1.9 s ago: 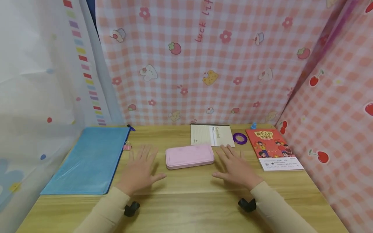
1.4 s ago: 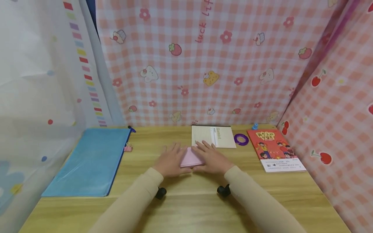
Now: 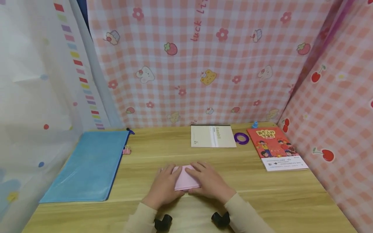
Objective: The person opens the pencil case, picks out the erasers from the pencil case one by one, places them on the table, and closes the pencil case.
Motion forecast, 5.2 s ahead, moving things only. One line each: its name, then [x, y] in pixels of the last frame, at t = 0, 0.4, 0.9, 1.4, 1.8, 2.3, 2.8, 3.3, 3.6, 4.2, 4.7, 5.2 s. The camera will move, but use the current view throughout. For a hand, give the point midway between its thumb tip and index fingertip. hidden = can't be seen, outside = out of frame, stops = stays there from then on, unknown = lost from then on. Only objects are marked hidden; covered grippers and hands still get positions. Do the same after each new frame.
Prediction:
left hand: [182, 176] [186, 179] [186, 179] [186, 179] [186, 178] [186, 178] [186, 178] [169, 178] [166, 175] [162, 177] stops
right hand: [185, 176] [189, 180] [189, 179] [189, 179] [189, 179] [189, 179] [189, 179] [209, 176] [209, 171] [207, 156] [203, 157] [202, 156]

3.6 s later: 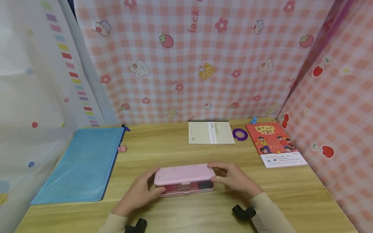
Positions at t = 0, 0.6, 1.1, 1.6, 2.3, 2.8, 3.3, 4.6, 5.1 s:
pink pencil case: [185, 179] [181, 175] [178, 174] stops
large white eraser: hidden [193, 174] [193, 174] [193, 174] [193, 174] [193, 174] [192, 174] [227, 158] [227, 157]
left hand: [163, 174] [159, 176] [157, 176] [156, 175] [155, 177] [156, 180] stops
right hand: [207, 169] [205, 154] [201, 155] [200, 153] [194, 170] [193, 171] [193, 171] [225, 155] [224, 156]

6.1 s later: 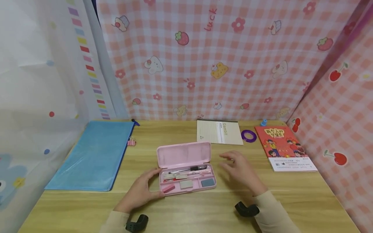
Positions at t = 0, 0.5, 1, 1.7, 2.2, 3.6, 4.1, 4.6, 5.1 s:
slim white eraser: [181, 177] [181, 177] [181, 177] [182, 175] [217, 165] [235, 164] stops
right hand: [217, 158] [181, 173] [179, 175] [180, 173] [211, 164] [231, 162] [228, 158] [181, 170] [169, 173]

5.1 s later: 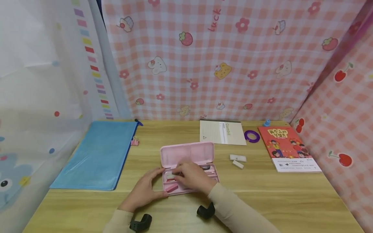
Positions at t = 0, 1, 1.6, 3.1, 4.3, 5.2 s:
small off-white eraser: [172, 177] [173, 176] [223, 171] [244, 172] stops
right hand: [172, 173] [175, 172] [221, 168] [241, 170] [209, 173] [171, 185]

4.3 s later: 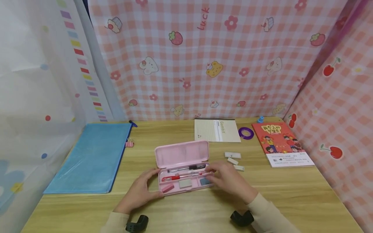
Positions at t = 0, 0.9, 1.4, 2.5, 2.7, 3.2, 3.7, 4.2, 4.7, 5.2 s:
pink eraser: [168, 188] [168, 189] [179, 184] [239, 176] stops
right hand: [204, 171] [166, 185] [179, 179] [234, 171] [234, 171] [236, 173] [236, 173] [228, 171] [186, 184] [183, 183]

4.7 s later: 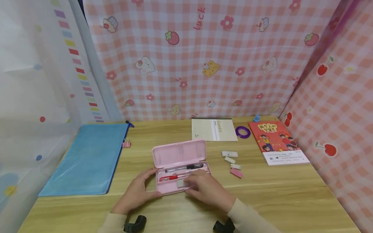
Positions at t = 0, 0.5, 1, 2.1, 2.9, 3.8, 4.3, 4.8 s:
light gray rectangular eraser: [182, 183] [183, 183] [183, 185] [181, 186] [245, 185] [243, 182] stops
right hand: [184, 183] [180, 182] [178, 183] [179, 181] [240, 180] [238, 179] [236, 177] [205, 180]

